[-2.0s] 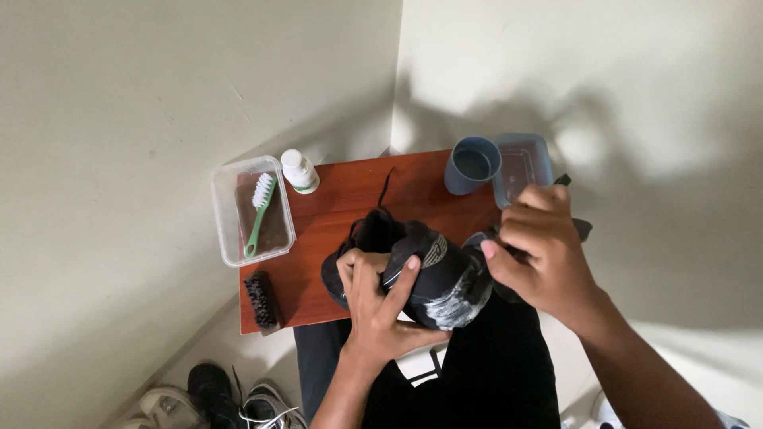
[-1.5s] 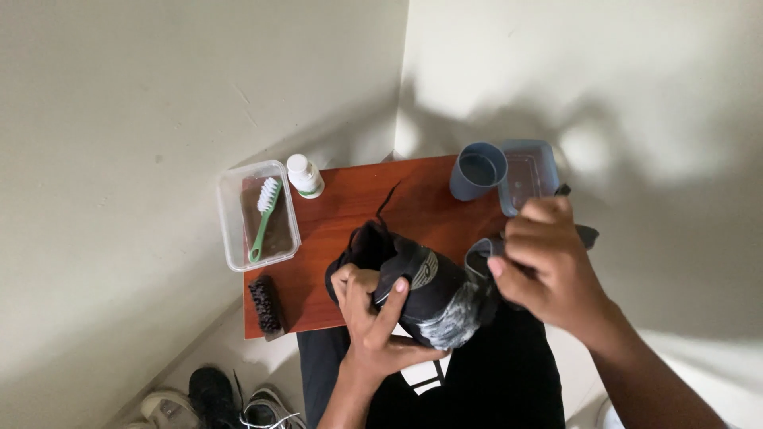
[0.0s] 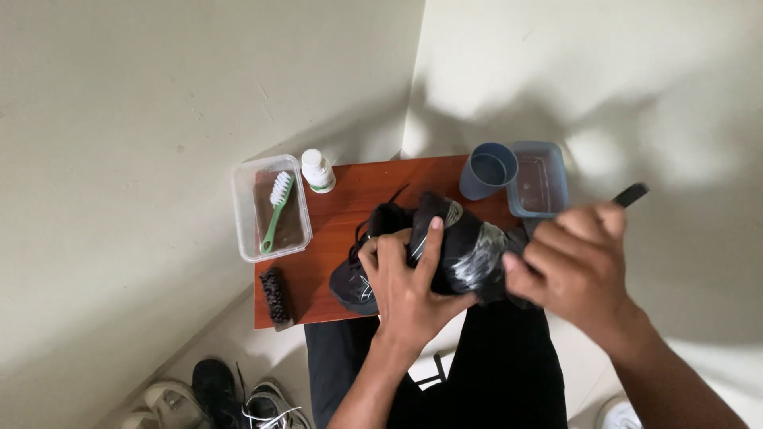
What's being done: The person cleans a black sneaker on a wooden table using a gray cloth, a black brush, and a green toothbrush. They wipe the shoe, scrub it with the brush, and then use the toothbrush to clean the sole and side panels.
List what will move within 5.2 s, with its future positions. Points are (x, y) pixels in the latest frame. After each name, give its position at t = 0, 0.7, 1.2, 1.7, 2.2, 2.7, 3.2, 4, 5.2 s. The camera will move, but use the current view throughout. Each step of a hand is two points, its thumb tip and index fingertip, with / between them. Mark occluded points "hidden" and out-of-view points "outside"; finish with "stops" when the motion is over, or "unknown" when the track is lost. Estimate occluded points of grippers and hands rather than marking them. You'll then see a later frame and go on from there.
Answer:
black sneaker: (429, 253) (439, 251) (465, 273) (436, 259) (434, 235) (449, 258) (441, 251) (448, 264) (448, 264)
thin black brush: (558, 243) (570, 220) (534, 250) (526, 227) (513, 231) (512, 229) (524, 253) (533, 268) (519, 259)
left hand: (481, 279)/(439, 221) (493, 282)/(446, 216) (490, 344)/(440, 276) (454, 328)/(395, 266) (453, 303)/(400, 227) (454, 313)/(403, 236) (455, 307)/(402, 233) (466, 301)/(404, 229) (469, 309)/(424, 242)
right hand: (510, 256)/(541, 263) (547, 199)/(578, 234) (508, 244)/(552, 268) (502, 205)/(542, 242) (496, 204)/(531, 245) (487, 209)/(525, 244) (492, 256)/(525, 286) (490, 263)/(519, 294) (485, 244)/(522, 283)

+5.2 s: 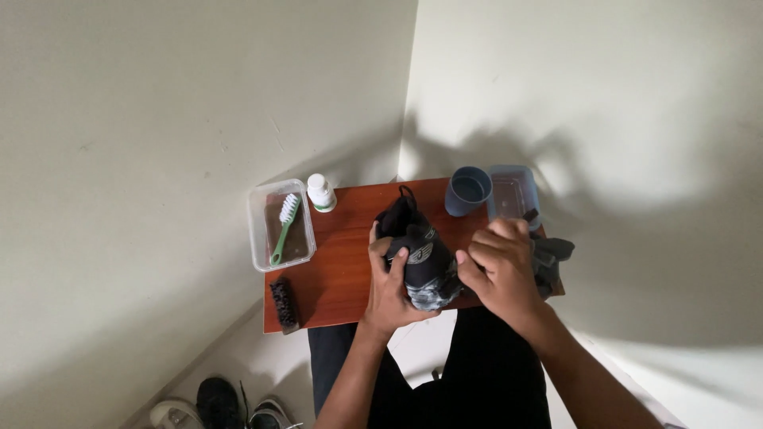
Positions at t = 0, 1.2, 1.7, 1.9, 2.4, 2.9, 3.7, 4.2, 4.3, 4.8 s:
black sneaker: (418, 253) (388, 257) (381, 264) (381, 261) (375, 261) (375, 261) (375, 261) (375, 261) (375, 261) (402, 254)
thin black brush: (483, 257) (517, 249) (497, 242) (477, 231) (397, 220) (300, 245) (305, 248) (310, 253) stops
gray cloth: (542, 262) (542, 262) (542, 262) (542, 262) (542, 262) (542, 262) (542, 262) (542, 262) (509, 244) (534, 246)
left hand: (448, 303)/(407, 245) (461, 285)/(463, 235) (477, 290)/(460, 256) (480, 284)/(463, 250) (412, 270)/(401, 240) (298, 269)/(298, 256) (291, 260)/(293, 239) (442, 277)/(439, 263) (460, 269)/(456, 258) (441, 272)/(439, 249)
right hand: (455, 246)/(487, 277) (514, 234)/(512, 264) (502, 261)/(501, 250) (489, 256)/(490, 237) (406, 249)/(405, 232) (306, 259)/(298, 243) (313, 264)/(305, 235) (485, 285)/(486, 273) (488, 295)/(499, 273) (544, 270)/(539, 266)

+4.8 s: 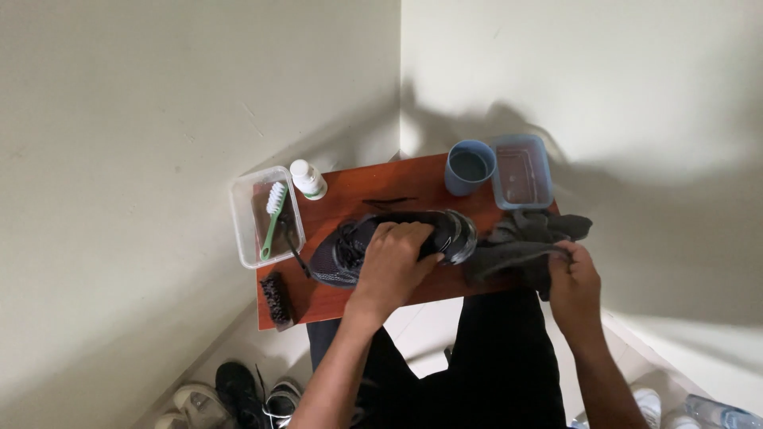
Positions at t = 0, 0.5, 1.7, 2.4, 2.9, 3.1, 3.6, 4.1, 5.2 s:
black sneaker: (389, 244) (409, 272) (415, 263) (382, 241) (410, 240) (410, 235) (402, 244) (403, 240) (375, 256)
gray cloth: (525, 248) (524, 256) (496, 263) (463, 232) (522, 244) (499, 247) (495, 243) (478, 241) (472, 269)
left hand: (437, 259)/(433, 234) (408, 301)/(395, 277) (434, 292)/(418, 270) (446, 268)/(432, 257) (442, 255)/(421, 244) (439, 241)/(420, 234) (442, 248)/(426, 247) (459, 252)/(443, 258) (397, 301)/(380, 299)
right hand: (553, 252)/(548, 247) (576, 216)/(524, 217) (517, 337)/(502, 286) (462, 275)/(460, 247) (558, 249)/(560, 249) (461, 275)/(456, 285) (470, 264)/(481, 243) (499, 225)/(499, 232) (495, 226)/(495, 230)

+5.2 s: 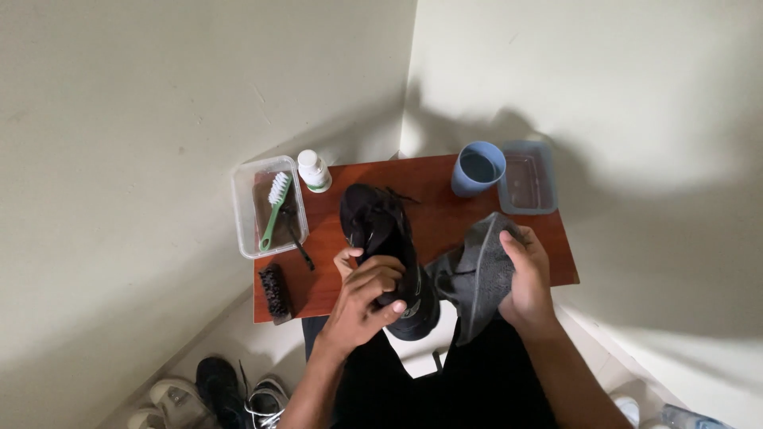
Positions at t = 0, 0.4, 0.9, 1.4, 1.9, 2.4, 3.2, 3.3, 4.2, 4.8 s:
black sneaker: (389, 254) (378, 239) (382, 222) (380, 220) (387, 218) stops
gray cloth: (479, 272) (462, 265) (459, 271) (489, 265) (500, 233) (510, 234) (520, 244) (526, 244) (546, 258) (546, 258)
left hand: (409, 300)/(389, 297) (366, 300)/(359, 294) (394, 252)/(387, 268) (425, 270)/(403, 278) (483, 278)/(448, 216) (534, 242)/(504, 227) (542, 282)/(518, 245) (535, 282)/(515, 243) (279, 253)/(276, 239) (240, 245)/(242, 237)
right hand: (505, 229)/(504, 234) (477, 242)/(475, 249) (437, 323)/(439, 329) (545, 237)/(539, 242) (570, 206)/(568, 201) (523, 252)/(559, 201) (535, 246)/(549, 234) (534, 249)/(563, 225) (310, 250)/(298, 238) (277, 241)/(275, 233)

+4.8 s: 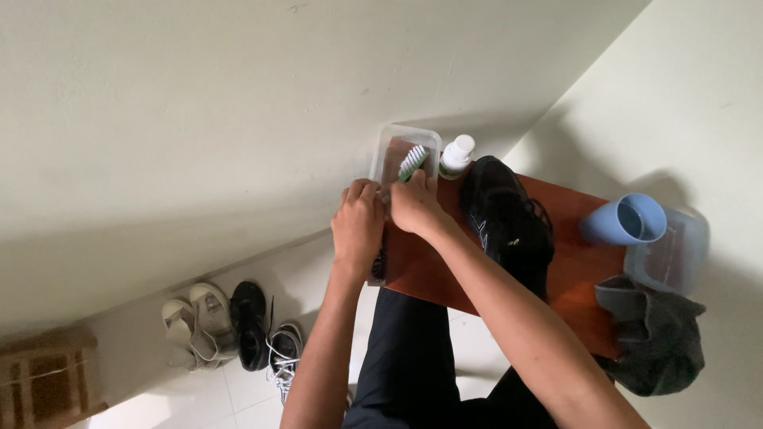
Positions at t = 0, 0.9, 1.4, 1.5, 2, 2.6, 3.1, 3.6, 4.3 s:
green toothbrush with white bristles: (408, 170) (443, 179) (569, 209) (607, 220) outside (750, 294) (748, 285) (716, 276) (708, 301)
blue translucent container: (666, 250) (666, 250) (666, 250) (666, 250) (666, 250) (680, 254) (689, 253) (685, 251) (702, 256)
left hand: (376, 201)/(378, 194) (420, 196)/(415, 189) (592, 247)/(564, 225) (625, 259)/(601, 235) outside/(762, 304) (647, 285)/(648, 283) (662, 288)/(661, 285) (639, 279)/(645, 286) (648, 276)/(653, 283)
right hand: (400, 211)/(397, 202) (461, 200)/(449, 197) (583, 264)/(582, 253) (619, 277)/(620, 271) (759, 324)/(761, 313) (762, 316)/(756, 297) (762, 304)/(760, 292) (718, 298)/(724, 280) (726, 323)/(710, 299)

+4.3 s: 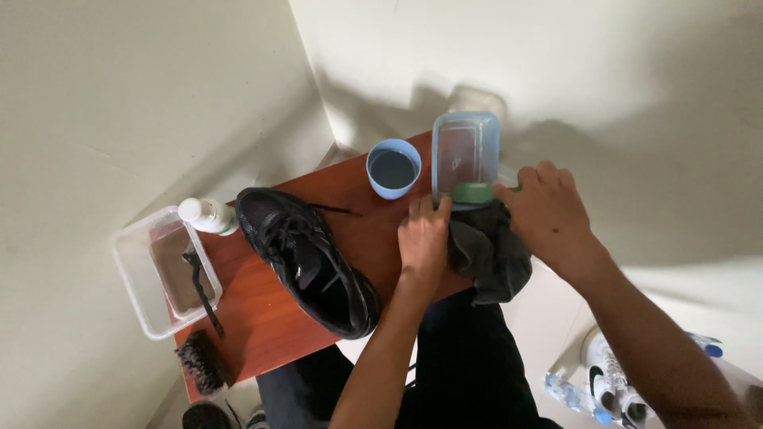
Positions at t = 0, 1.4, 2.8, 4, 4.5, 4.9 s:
black sneaker: (306, 261) (306, 261) (306, 261) (306, 258) (306, 267) (333, 279)
green toothbrush with white bristles: (496, 192) (475, 165) (486, 175) (483, 242) (391, 281) (378, 252)
left hand: (436, 206)/(441, 212) (444, 210)/(448, 215) (442, 212)/(449, 216) (384, 312)/(358, 305) (317, 358)/(294, 360) (315, 355)/(289, 361)
right hand: (516, 203)/(497, 188) (482, 182)/(483, 162) (497, 196)/(490, 175) (485, 259)/(472, 253) (386, 279)/(411, 289) (362, 264)/(362, 241)

